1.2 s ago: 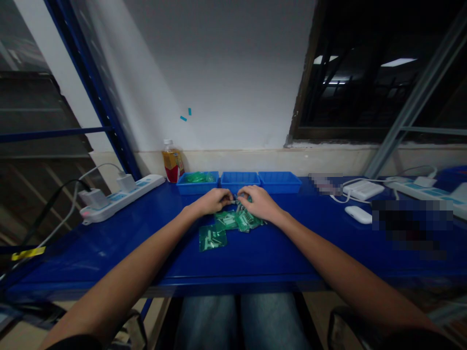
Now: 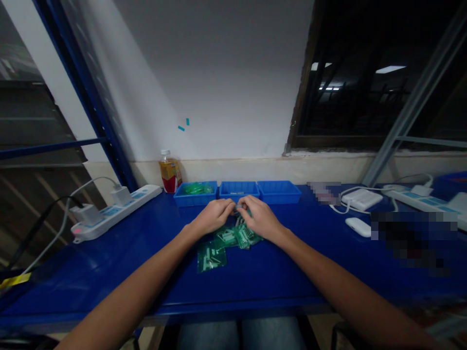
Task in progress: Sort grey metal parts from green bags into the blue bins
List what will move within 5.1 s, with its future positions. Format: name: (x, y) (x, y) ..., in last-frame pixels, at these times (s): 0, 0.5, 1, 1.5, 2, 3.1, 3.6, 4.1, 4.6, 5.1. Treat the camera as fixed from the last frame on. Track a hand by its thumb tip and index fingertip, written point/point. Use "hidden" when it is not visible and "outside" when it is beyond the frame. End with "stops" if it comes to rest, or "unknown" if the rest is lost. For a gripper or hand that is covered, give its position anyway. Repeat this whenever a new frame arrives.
grey metal cylinder: (236, 206) (238, 203) (237, 204) (244, 183) (228, 191) hidden hidden hidden hidden hidden
right hand: (239, 209)/(239, 209) (241, 206)/(240, 208) (241, 206)/(240, 207) (248, 185)/(244, 184) (229, 190)/(228, 192) (238, 204)/(236, 200) (235, 209)/(235, 209) (237, 204)/(236, 208) (236, 207)/(235, 207) (236, 208)/(235, 210)

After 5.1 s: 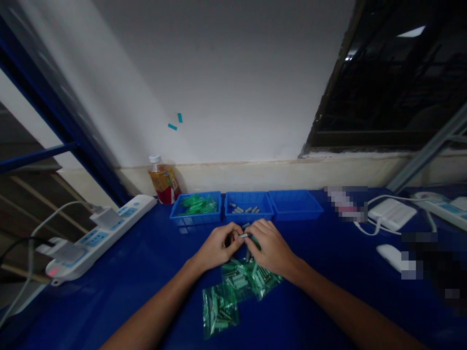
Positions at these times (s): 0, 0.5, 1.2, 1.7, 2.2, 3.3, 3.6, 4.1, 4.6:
grey metal cylinder: (244, 235) (245, 232) (243, 235) (243, 233) (243, 233) (244, 207) hidden hidden hidden
grey metal cylinder: hidden hidden hidden hidden hidden (245, 237) (243, 232) (251, 245) (248, 248)
left hand: (245, 240)/(243, 239) (242, 237)/(243, 235) (243, 240)/(242, 237) (242, 237)/(243, 234) (242, 238)/(243, 231) (242, 242)/(245, 237) (240, 231)/(241, 236) (245, 246)/(247, 247) (244, 248)/(244, 253)
right hand: (248, 238)/(247, 240) (247, 237)/(247, 237) (247, 238)/(246, 239) (247, 238)/(247, 238) (248, 236)/(249, 239) (243, 206)/(247, 206) (246, 210)/(246, 207) (253, 247)/(253, 249) (250, 253)/(250, 250)

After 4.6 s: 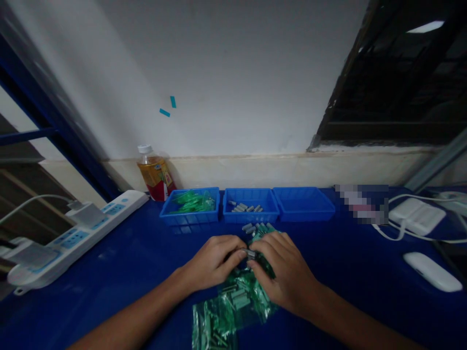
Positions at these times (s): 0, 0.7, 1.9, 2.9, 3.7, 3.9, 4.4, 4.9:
grey metal cylinder: (250, 254) (250, 253) (239, 196) hidden hidden hidden hidden hidden
grey metal cylinder: hidden hidden (236, 267) (235, 242) (244, 249) (248, 257) (249, 260) (253, 270)
left hand: (244, 253)/(244, 260) (243, 254)/(244, 255) (234, 269)/(235, 265) (233, 239)/(235, 239) (244, 256)/(246, 252) (244, 259)/(246, 261) (245, 264)/(250, 257) (248, 273)/(254, 272)
right hand: (252, 260)/(251, 257) (252, 261)/(251, 255) (239, 197)/(243, 197) (246, 211)/(240, 210) (249, 258)/(250, 252) (248, 263)/(252, 262) (249, 263)/(255, 270) (251, 274)/(263, 279)

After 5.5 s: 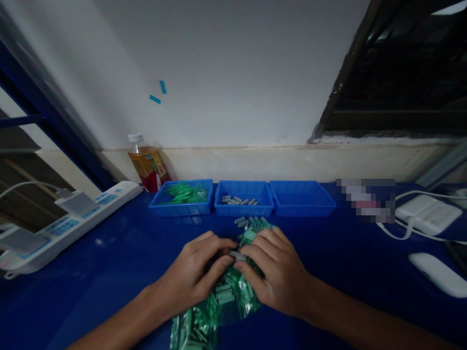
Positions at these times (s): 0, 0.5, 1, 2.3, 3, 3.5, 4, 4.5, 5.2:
grey metal cylinder: (238, 256) (235, 257) (244, 216) (229, 197) hidden hidden hidden hidden hidden
empty green plastic bag: (225, 296) (225, 296) (225, 296) (219, 274) (218, 267) (169, 164) (181, 186) (181, 188) (185, 190)
left hand: (229, 260)/(238, 254) (228, 261)/(238, 257) (224, 252)/(229, 249) (229, 277)/(226, 257) (242, 286)/(241, 258) (167, 173)/(171, 171) (171, 180)/(179, 176) (174, 185)/(179, 181) (180, 186)/(178, 186)
right hand: (239, 265)/(241, 262) (239, 267)/(241, 259) (247, 220)/(248, 218) (234, 194)/(228, 195) (253, 242)/(247, 243) (242, 264)/(230, 251) (246, 259)/(236, 251) (246, 257)/(237, 252) (249, 252)/(240, 248)

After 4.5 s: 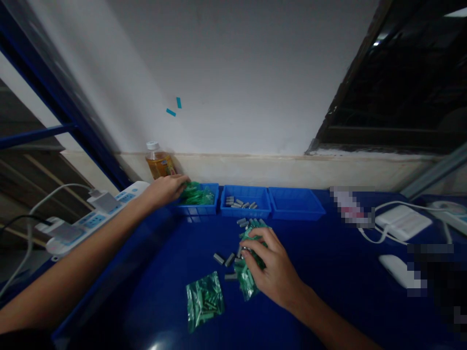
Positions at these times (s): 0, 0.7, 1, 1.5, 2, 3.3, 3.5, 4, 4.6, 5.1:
grey metal cylinder: (219, 259) (219, 259) (219, 259) (221, 259) (239, 252) (247, 197) (243, 198) (237, 204) hidden hidden
grey metal cylinder: (230, 260) (230, 260) (230, 260) (230, 260) (230, 260) (230, 256) (229, 256) (224, 247) (242, 237) (243, 245)
left hand: (186, 187)/(189, 184) (190, 188)/(188, 188) (192, 188)/(186, 190) (215, 263)/(220, 256) (234, 250)/(235, 256) (236, 265)/(226, 255) (229, 262)/(225, 255) (223, 248)/(224, 247) (242, 239)/(238, 240) (240, 246)/(240, 251)
right hand: (247, 251)/(240, 248) (249, 248)/(243, 244) (252, 241)/(248, 238) (251, 243)/(247, 240) (243, 258)/(239, 254) (248, 200)/(247, 201) (244, 198)/(244, 199) (240, 198)/(238, 202) (247, 244)/(243, 243) (246, 252)/(244, 244)

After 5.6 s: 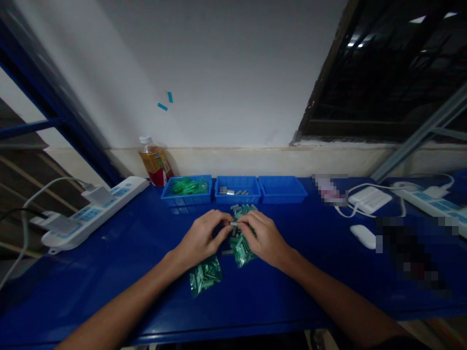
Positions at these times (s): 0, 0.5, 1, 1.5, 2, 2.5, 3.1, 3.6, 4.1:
green bag of metal parts: (243, 253) (243, 253) (243, 253) (243, 253) (243, 253) (243, 253) (243, 253) (247, 253) (259, 275)
grey metal cylinder: (234, 224) (236, 228) (247, 193) (230, 188) hidden hidden hidden hidden hidden
grey metal cylinder: (227, 253) (227, 253) (227, 253) (216, 230) (221, 217) (230, 224) (239, 186) (236, 188) hidden
left hand: (230, 228)/(232, 225) (235, 230)/(233, 231) (228, 262)/(225, 252) (214, 230)/(217, 232) (218, 221)/(220, 220) (231, 229)/(230, 225) (230, 235)/(239, 226) (227, 243)/(243, 237) (233, 243)/(233, 239)
right hand: (240, 227)/(237, 227) (239, 234)/(234, 229) (249, 196)/(247, 193) (233, 189)/(232, 190) (233, 188)/(228, 186) (236, 229)/(236, 228) (241, 187)/(241, 185) (238, 187)/(238, 185) (233, 186)/(231, 185)

